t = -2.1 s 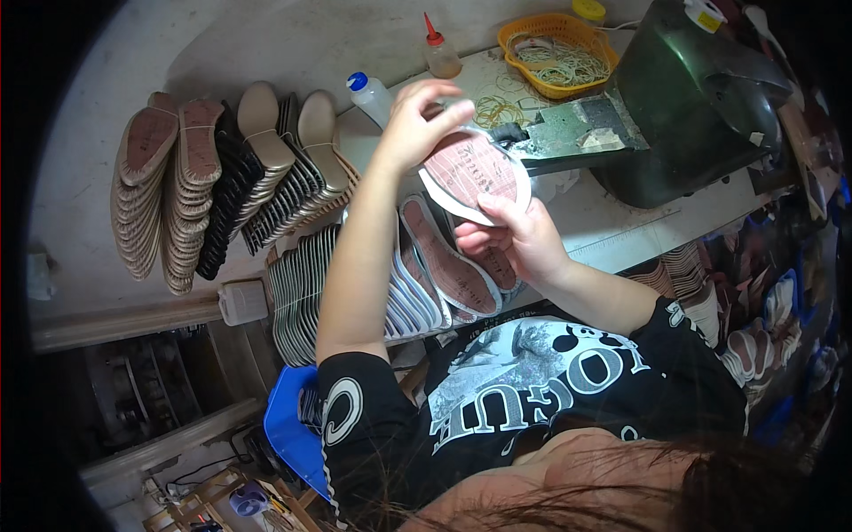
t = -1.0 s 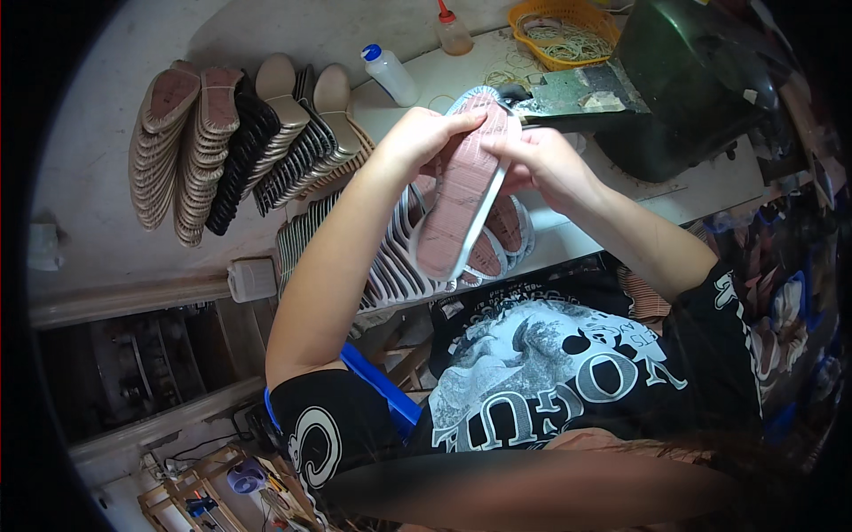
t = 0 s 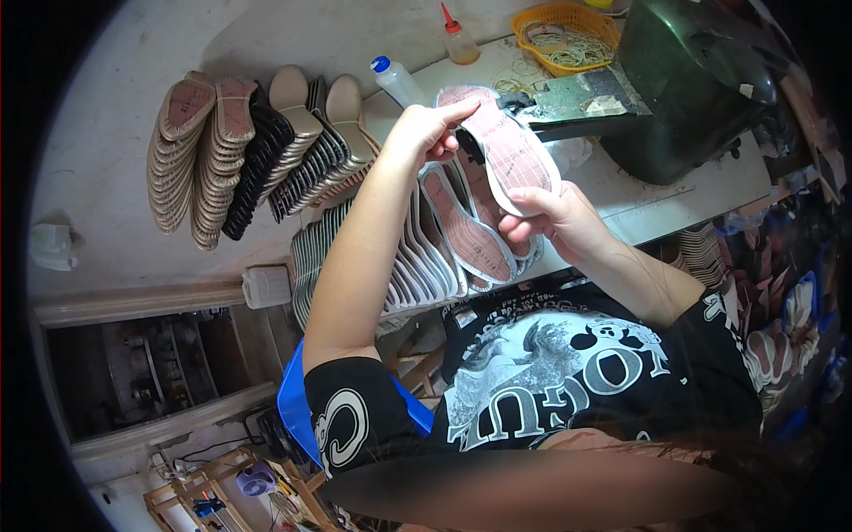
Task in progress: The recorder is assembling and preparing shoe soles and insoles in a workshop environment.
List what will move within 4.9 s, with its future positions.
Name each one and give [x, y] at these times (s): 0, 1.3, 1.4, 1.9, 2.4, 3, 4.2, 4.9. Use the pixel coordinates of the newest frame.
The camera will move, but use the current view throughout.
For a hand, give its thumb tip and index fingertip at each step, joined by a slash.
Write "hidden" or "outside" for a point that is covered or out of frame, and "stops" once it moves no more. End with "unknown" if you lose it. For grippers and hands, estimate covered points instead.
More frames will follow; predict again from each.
pink insole with silver edging: [503, 149] [438, 178] [437, 184] [477, 199] [523, 162] [447, 226] [437, 294] [457, 261]
left hand: [472, 102]/[460, 126] [474, 142]/[451, 149] [477, 142]/[453, 151] [483, 137]/[481, 158] [491, 111]/[466, 148] [376, 186]/[428, 163] [381, 235]/[413, 221] [384, 208]/[423, 199]
right hand: [519, 193]/[505, 201] [501, 124]/[484, 150] [502, 123]/[487, 148] [495, 132]/[491, 150] [551, 174]/[542, 184] [486, 274]/[488, 273] [480, 351]/[481, 328] [514, 215]/[524, 189]

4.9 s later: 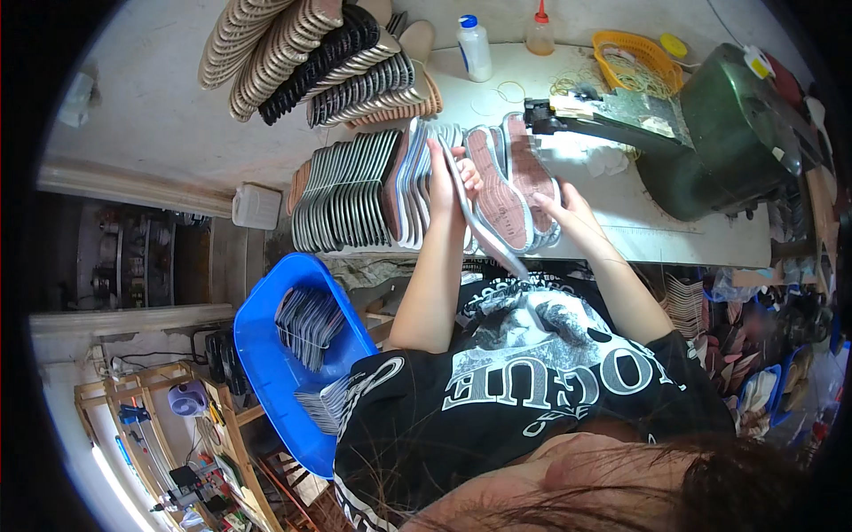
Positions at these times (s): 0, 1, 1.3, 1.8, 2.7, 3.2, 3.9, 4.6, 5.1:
pink insole with silver edging: [477, 218] [468, 241] [464, 231] [467, 230] [491, 231] [500, 249] [501, 260] [494, 238] hidden
stack of silver-edged insoles: [514, 186] [488, 191] [488, 186] [491, 186] [502, 201] [510, 215] [529, 222] [542, 214] [523, 229]
left hand: [426, 144]/[464, 150] [452, 181]/[460, 159] [450, 184]/[463, 161] [454, 181]/[463, 161] [483, 169]/[460, 163] [493, 198]/[483, 180] [504, 203]/[484, 184] [505, 193]/[505, 168] [503, 192]/[497, 174]
right hand: [543, 196]/[557, 178] [512, 266]/[503, 193] [519, 272]/[510, 195] [518, 266]/[513, 195] [503, 184]/[489, 190] [519, 219]/[540, 185] [539, 214]/[542, 181] [564, 225]/[553, 214] [548, 219]/[540, 221]

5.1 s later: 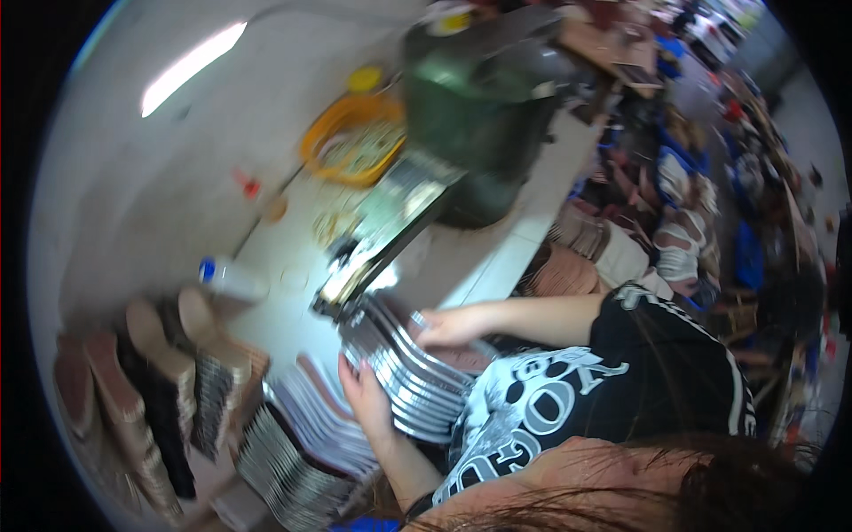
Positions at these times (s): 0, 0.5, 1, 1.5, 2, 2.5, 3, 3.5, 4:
stack of silver-edged insoles: [406, 372] [393, 368] [383, 391] [371, 390] [396, 379] [428, 382] [438, 375] [445, 381] [453, 399]
left hand: [365, 362]/[347, 349] [372, 368]/[341, 354] [370, 402]/[354, 381] [364, 401]/[323, 381] [363, 393]/[335, 359] [413, 379]/[387, 344] [441, 383]/[383, 336] [446, 398]/[356, 334] [465, 392]/[378, 324]
right hand: [412, 348]/[409, 351] [374, 363]/[381, 351] [386, 404]/[364, 379] [417, 400]/[374, 351] [413, 409]/[366, 324] [437, 381]/[407, 321] [480, 401]/[403, 335] [495, 382]/[428, 348] unknown

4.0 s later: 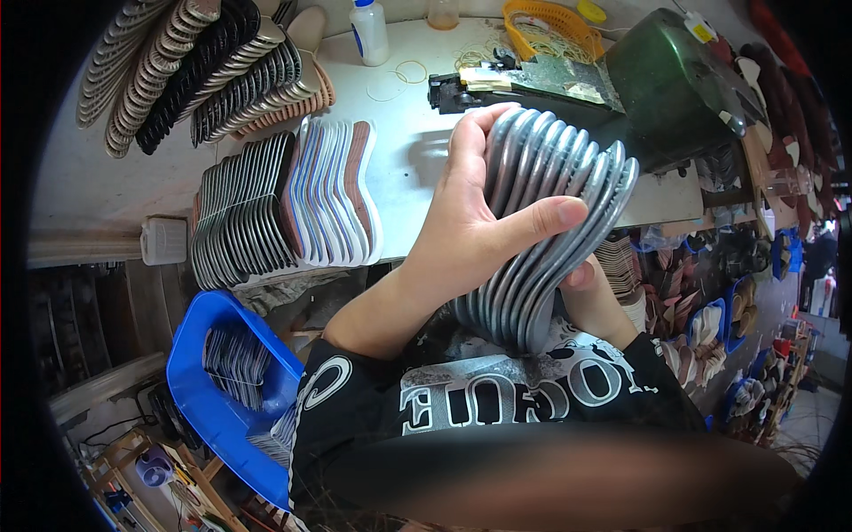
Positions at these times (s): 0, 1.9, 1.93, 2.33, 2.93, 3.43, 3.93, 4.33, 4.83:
stack of silver-edged insoles: [539, 229] [553, 213] [547, 216] [435, 237] [406, 184] [398, 188] [406, 169] [476, 139] [476, 139]
pink insole with white-silver edging: [359, 189] [359, 189] [359, 189] [359, 189] [359, 189] [359, 189] [359, 189] [355, 149] [348, 153]
left hand: [584, 216]/[528, 121] [550, 199]/[486, 101] [549, 195]/[486, 98] [450, 210]/[366, 170] [382, 164]/[367, 143] [380, 198]/[384, 178] [381, 176]/[384, 158] [370, 195]/[361, 169] [358, 192]/[346, 193]

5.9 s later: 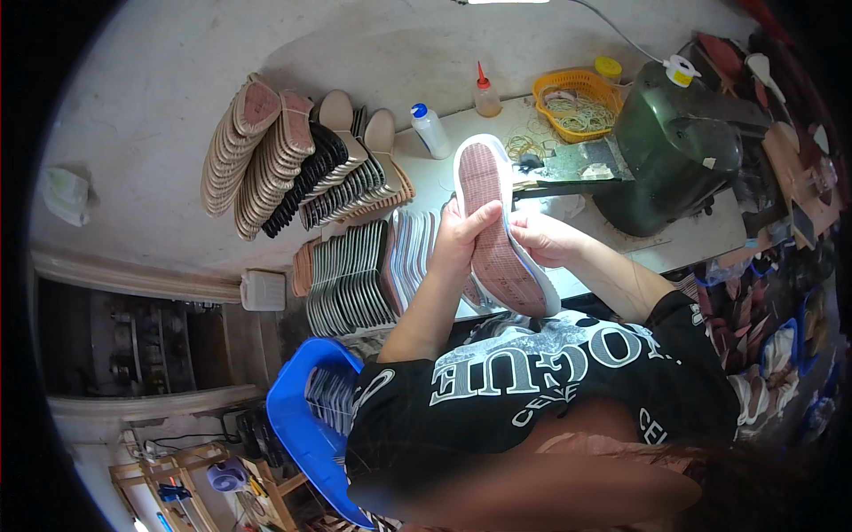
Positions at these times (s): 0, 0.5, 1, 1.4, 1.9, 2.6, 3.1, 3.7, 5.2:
pink insole with white-silver edging: [495, 233] [489, 201] [509, 188] [506, 176] [498, 164] [481, 170] [490, 223] [519, 213] [499, 153]
left hand: [493, 205]/[496, 194] [497, 195]/[481, 182] [500, 162]/[494, 157] [498, 151]/[489, 154] [502, 188]/[496, 170] [488, 183]/[477, 178] [496, 176]/[483, 192] [495, 184]/[475, 200] [495, 182]/[491, 171]
right hand: [500, 227]/[494, 239] [503, 235]/[506, 239] [528, 230]/[516, 225] [519, 232]/[507, 234] [513, 195]/[499, 208] [514, 184]/[494, 194] [518, 178]/[504, 183] [510, 210]/[506, 219] [515, 192]/[497, 200]

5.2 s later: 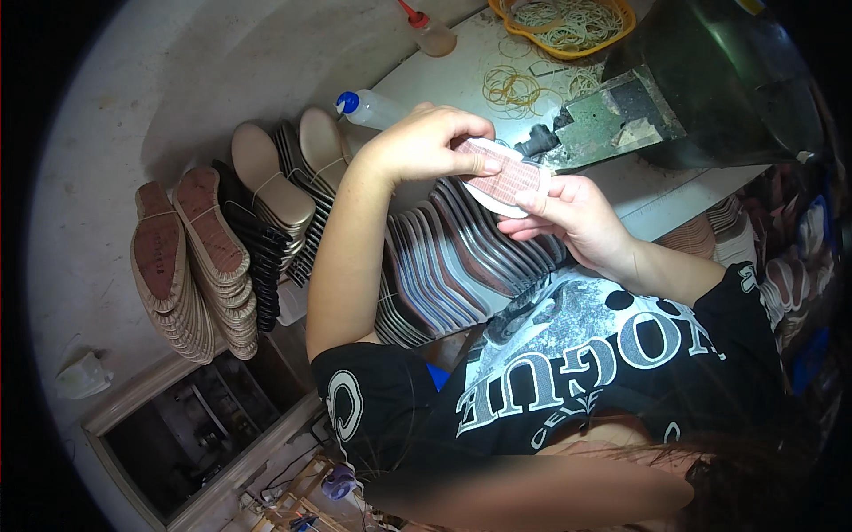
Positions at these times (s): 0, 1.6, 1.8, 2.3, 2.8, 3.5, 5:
pink insole with white-silver edging: [495, 176] [519, 244] [556, 225] [524, 191] [488, 282] [496, 239] [485, 237]
left hand: [493, 172]/[481, 150] [503, 169]/[493, 202] [512, 169]/[503, 216] [471, 129]/[467, 174] [415, 226]/[472, 245] [475, 223]/[472, 198] [489, 238]/[461, 217]
right hand: [528, 191]/[505, 199] [516, 168]/[512, 181] [556, 239]/[548, 236] [545, 211]/[527, 210] [546, 326]/[536, 309] [548, 257]/[544, 234] [531, 252]/[527, 229]

